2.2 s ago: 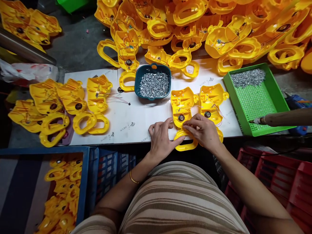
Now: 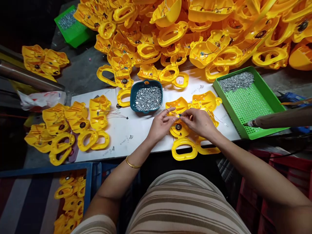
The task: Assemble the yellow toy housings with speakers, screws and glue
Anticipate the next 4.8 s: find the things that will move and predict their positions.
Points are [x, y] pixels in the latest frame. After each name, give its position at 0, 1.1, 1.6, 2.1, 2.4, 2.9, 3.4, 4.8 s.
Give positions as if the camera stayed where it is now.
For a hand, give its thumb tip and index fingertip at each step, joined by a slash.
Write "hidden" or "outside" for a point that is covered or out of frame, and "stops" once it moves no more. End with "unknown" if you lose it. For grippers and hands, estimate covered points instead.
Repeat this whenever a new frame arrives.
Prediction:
yellow toy housing with speaker: [179, 127] [177, 134] [179, 133] [181, 132] [188, 132] [190, 132] [191, 132] [167, 136]
electric screwdriver: [284, 120] [284, 120] [284, 120] [284, 120] outside outside outside [234, 95]
left hand: [177, 118]/[176, 109] [181, 119]/[182, 116] [179, 121]/[180, 117] [179, 120]/[180, 118] [181, 119]/[180, 116] [181, 119]/[180, 117] [182, 119]/[181, 117] [180, 122]/[180, 124]
right hand: [181, 117]/[182, 119] [188, 120]/[186, 118] unknown

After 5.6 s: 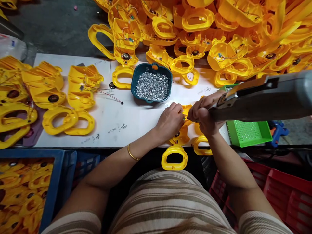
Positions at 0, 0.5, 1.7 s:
yellow toy housing with speaker: [179, 135] [174, 134] [223, 132]
electric screwdriver: [294, 108] outside outside
left hand: [183, 119]/[182, 120] [176, 119]/[175, 118] [222, 115]/[216, 115]

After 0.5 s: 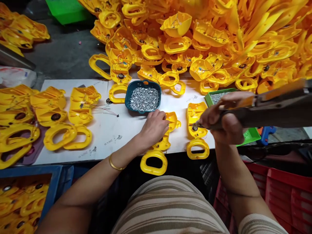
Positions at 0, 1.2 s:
yellow toy housing with speaker: [162, 140] [199, 133]
electric screwdriver: [263, 110] outside
left hand: [168, 126]/[168, 126] [208, 120]/[204, 120]
right hand: [221, 116]/[222, 102] [266, 128]/[273, 116]

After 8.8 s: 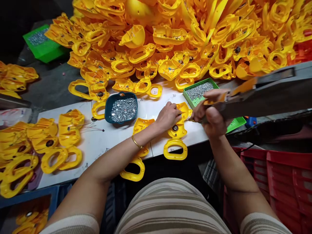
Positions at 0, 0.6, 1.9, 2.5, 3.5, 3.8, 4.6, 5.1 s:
yellow toy housing with speaker: [139, 146] [150, 133] [151, 128] stops
electric screwdriver: [221, 96] [243, 109] [217, 133] [199, 143] [224, 117] [220, 114] [217, 119] [217, 127]
left hand: [181, 117]/[180, 116] [162, 133]/[162, 115] [160, 139]/[161, 138] [170, 152]/[170, 149] [182, 157]/[181, 141] [180, 157]/[180, 141] [182, 154]/[177, 142] [180, 141]/[181, 137]

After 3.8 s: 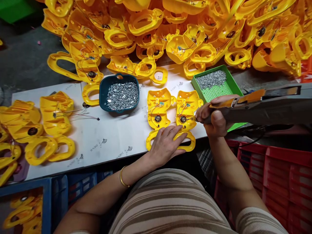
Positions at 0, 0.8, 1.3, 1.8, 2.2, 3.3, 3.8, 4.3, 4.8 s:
electric screwdriver: [261, 109] [264, 116] [270, 128] [264, 131] [263, 131] [255, 104] [250, 101] [271, 105] [260, 119]
left hand: [185, 151]/[185, 135] [188, 148]/[183, 135] [188, 135]/[189, 130] [187, 136]/[187, 132] [187, 135]/[187, 133] [191, 151]/[187, 133] [189, 153]/[186, 133] [191, 156]/[191, 138] [131, 100]/[130, 94]
right hand: [215, 112]/[215, 106] [231, 121]/[229, 110] [249, 136]/[244, 124] [263, 138]/[249, 125] [244, 136]/[237, 125] [218, 110]/[215, 103] [208, 111]/[210, 106] [221, 122]/[218, 105] [235, 129]/[233, 116]

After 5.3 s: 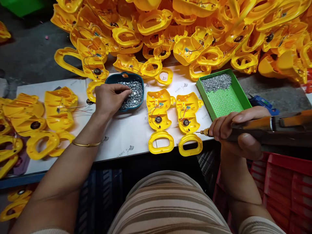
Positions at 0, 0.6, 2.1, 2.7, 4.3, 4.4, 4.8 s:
electric screwdriver: [267, 130] [266, 139] [259, 136] [252, 136] [241, 108] [252, 113] [257, 131]
left hand: [131, 90]/[129, 88] [185, 137]/[185, 133] [187, 142]/[186, 132] [181, 140]/[183, 144] [189, 154]/[188, 149] [192, 157]/[189, 151] [131, 99]/[130, 93]
right hand: [240, 137]/[239, 123] [279, 154]/[265, 133] [249, 145]/[241, 127] [233, 144]/[227, 130] [187, 131]/[190, 115] [205, 133]/[199, 115] [245, 137]/[239, 121]

